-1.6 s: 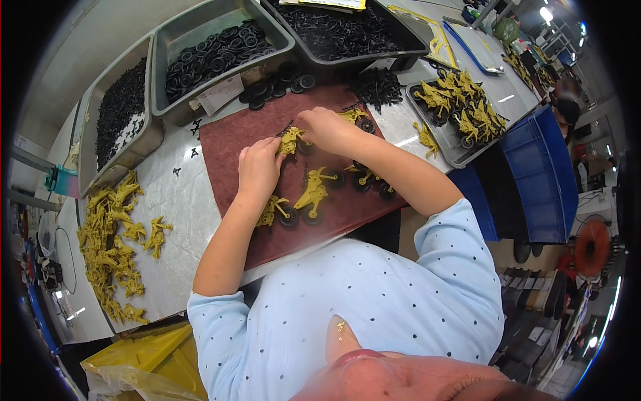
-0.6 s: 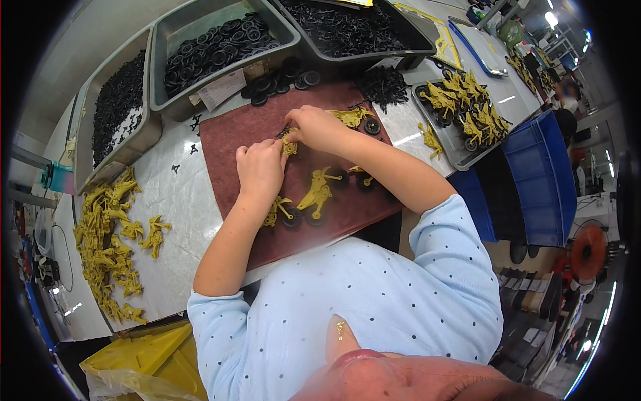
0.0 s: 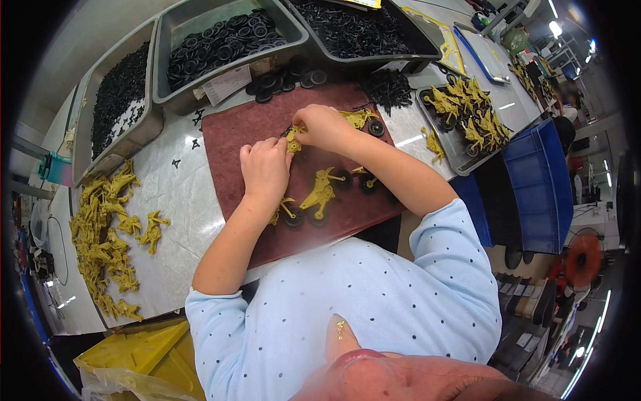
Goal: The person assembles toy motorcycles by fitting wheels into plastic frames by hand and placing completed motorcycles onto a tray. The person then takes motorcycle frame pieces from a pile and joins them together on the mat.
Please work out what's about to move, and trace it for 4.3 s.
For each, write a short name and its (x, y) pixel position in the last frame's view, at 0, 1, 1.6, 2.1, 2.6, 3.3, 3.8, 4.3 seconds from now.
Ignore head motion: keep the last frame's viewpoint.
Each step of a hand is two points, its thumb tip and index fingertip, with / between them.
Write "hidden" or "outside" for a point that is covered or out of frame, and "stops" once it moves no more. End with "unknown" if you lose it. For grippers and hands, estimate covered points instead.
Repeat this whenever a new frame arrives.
yellow toy motorcycle with black wheels: (294, 139) (291, 142) (290, 141) (299, 183) (306, 205) (302, 212) (298, 199) (294, 185)
left hand: (288, 154)/(284, 143) (288, 156)/(287, 146) (286, 152)/(282, 147) (303, 194)/(299, 173) (298, 208)/(294, 197) (296, 220)/(293, 205) (295, 213)/(286, 191) (292, 209)/(286, 190)
right hand: (298, 138)/(299, 123) (289, 157)/(302, 125) (291, 155)/(299, 121) (310, 187)/(308, 164) (309, 207)/(307, 186) (308, 220)/(304, 197) (315, 206)/(305, 182) (314, 202)/(322, 189)

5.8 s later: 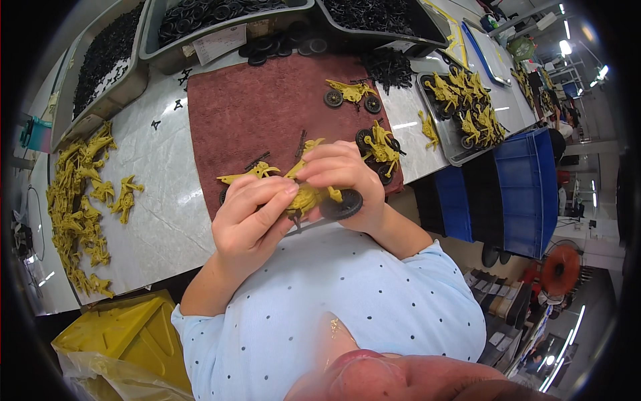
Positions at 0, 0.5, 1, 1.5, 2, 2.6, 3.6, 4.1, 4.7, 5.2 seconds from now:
yellow toy motorcycle with black wheels: (303, 197) (302, 208) (298, 202) (306, 194) (312, 187) (313, 176) (319, 167) (352, 162) (354, 161) (344, 165)
left hand: (290, 215)/(292, 189) (285, 227)/(290, 203) (295, 212)/(292, 190) (298, 215)/(288, 178) (299, 208)/(292, 183) (302, 211)/(288, 162) (298, 174)/(296, 160) (337, 186)/(335, 160) (331, 176)/(330, 154) (316, 179)/(311, 163)
right hand: (303, 218)/(311, 178) (301, 229)/(308, 193) (297, 213)/(295, 188) (317, 213)/(317, 177) (319, 198)/(319, 170) (327, 193)/(330, 172) (335, 171)/(332, 150) (362, 164)/(358, 145) (361, 167)/(363, 149) (380, 152)/(386, 130)

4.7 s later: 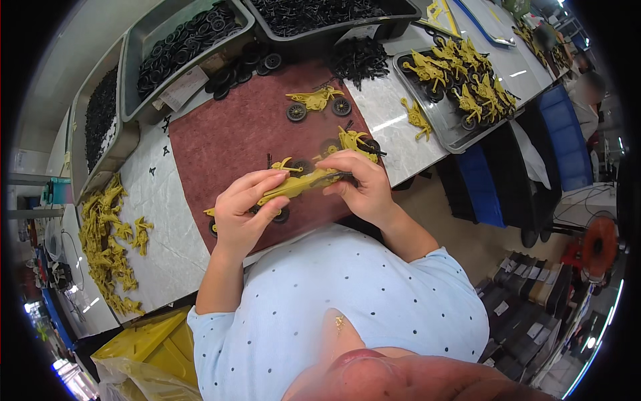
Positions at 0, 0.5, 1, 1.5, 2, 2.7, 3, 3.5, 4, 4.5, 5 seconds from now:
yellow motorcycle frame half: (417, 118) (417, 118) (385, 119) (393, 130) (371, 91) (315, 103) (319, 99) (319, 97) (301, 95) (262, 101) (257, 115)
left hand: (288, 200)/(282, 179) (290, 200)/(281, 184) (282, 189)/(277, 169) (282, 131)/(286, 104) (295, 125)/(293, 91) (307, 115)/(310, 94) (308, 115)/(310, 97) (309, 112)/(308, 93) (297, 111)/(293, 94) (280, 116)/(274, 100) (315, 121)/(306, 109)
right hand: (326, 183)/(320, 165) (348, 161)/(350, 135) (384, 132)/(392, 121) (391, 146)/(400, 127) (384, 99)/(378, 84) (321, 105)/(316, 95) (322, 104)/(317, 82) (328, 93)/(332, 81) (321, 133)/(334, 122) (331, 119)/(335, 112) (333, 111)/(331, 107)

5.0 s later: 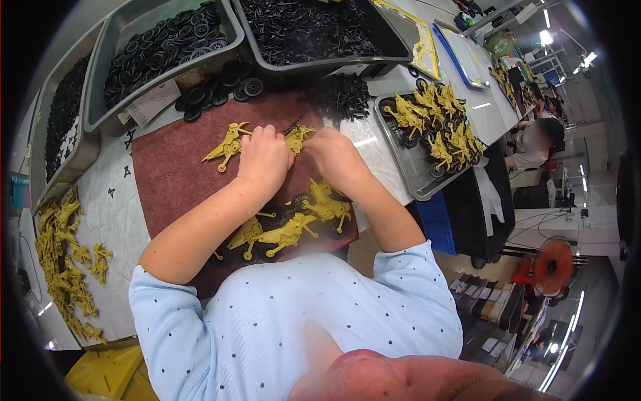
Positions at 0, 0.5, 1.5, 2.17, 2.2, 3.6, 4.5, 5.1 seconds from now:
yellow motorcycle frame half: (229, 146) (229, 146) (229, 146) (229, 146) (229, 146) (292, 144) (289, 143) (294, 140)
right hand: (309, 150)/(306, 145) (303, 155)/(305, 154) (309, 153)/(313, 153) (308, 149)/(314, 154) (307, 147)/(314, 152) (296, 146)/(299, 124) (293, 145)/(296, 126) (288, 153)/(309, 132)

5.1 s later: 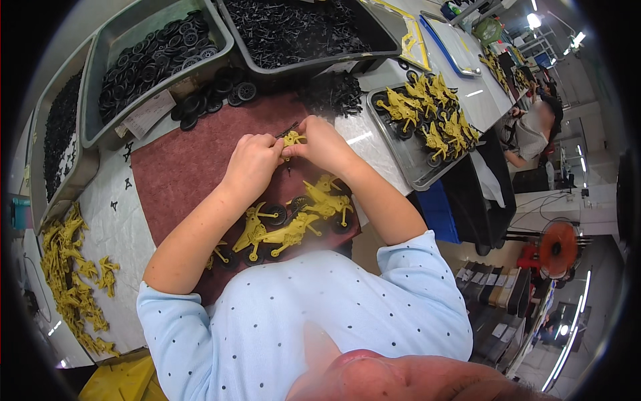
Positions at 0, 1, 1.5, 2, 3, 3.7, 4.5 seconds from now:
yellow motorcycle frame with black wheels: (290, 143) (284, 146) (285, 141) (300, 194) (288, 260) (284, 274) (272, 260)
yellow motorcycle frame half: (290, 140) (282, 144) (281, 136) (293, 192) (280, 250) (276, 268) (264, 253)
left hand: (277, 161)/(281, 143) (280, 157)/(282, 146) (274, 156)/(280, 137) (284, 212)/(294, 185) (284, 268)/(282, 241) (273, 282)/(283, 259) (263, 270)/(262, 250)
right hand: (285, 154)/(305, 132) (277, 159)/(286, 142) (286, 159)/(296, 119) (299, 205)/(300, 177) (291, 267)/(296, 243) (286, 283)/(288, 257) (274, 285)/(278, 244)

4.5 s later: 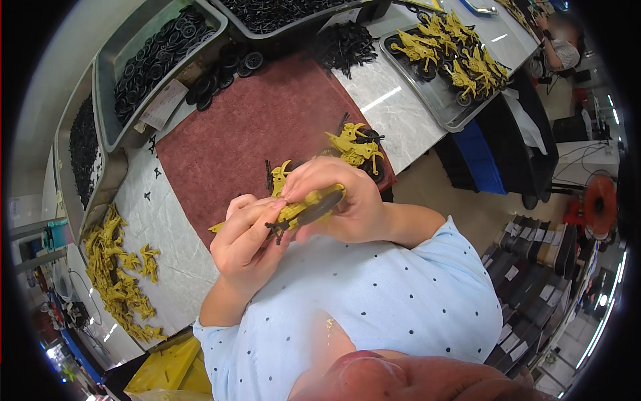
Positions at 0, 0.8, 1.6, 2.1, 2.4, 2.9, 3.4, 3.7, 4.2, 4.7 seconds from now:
yellow motorcycle frame with black wheels: (293, 215) (298, 215) (300, 227) (296, 223) (290, 210) (298, 214) (272, 179) (270, 197) (270, 207) (270, 206)
yellow motorcycle frame half: (291, 212) (297, 212) (300, 225) (296, 221) (290, 209) (298, 213) (273, 181) (269, 200) (270, 211) (267, 208)
left hand: (288, 228)/(282, 205) (297, 232)/(283, 205) (299, 240)/(289, 216) (295, 236)/(285, 219) (299, 241)/(277, 191) (284, 212)/(301, 204) (273, 196)/(268, 173) (259, 208)/(263, 179) (281, 222)/(275, 194) (268, 222)/(278, 197)
right hand: (298, 241)/(294, 194) (302, 222)/(296, 196) (306, 235)/(300, 210) (299, 229)/(289, 209) (304, 220)/(297, 199) (313, 217)/(297, 200) (296, 203)/(290, 176) (290, 217)/(290, 196) (296, 224)/(298, 211) (299, 232)/(296, 226)

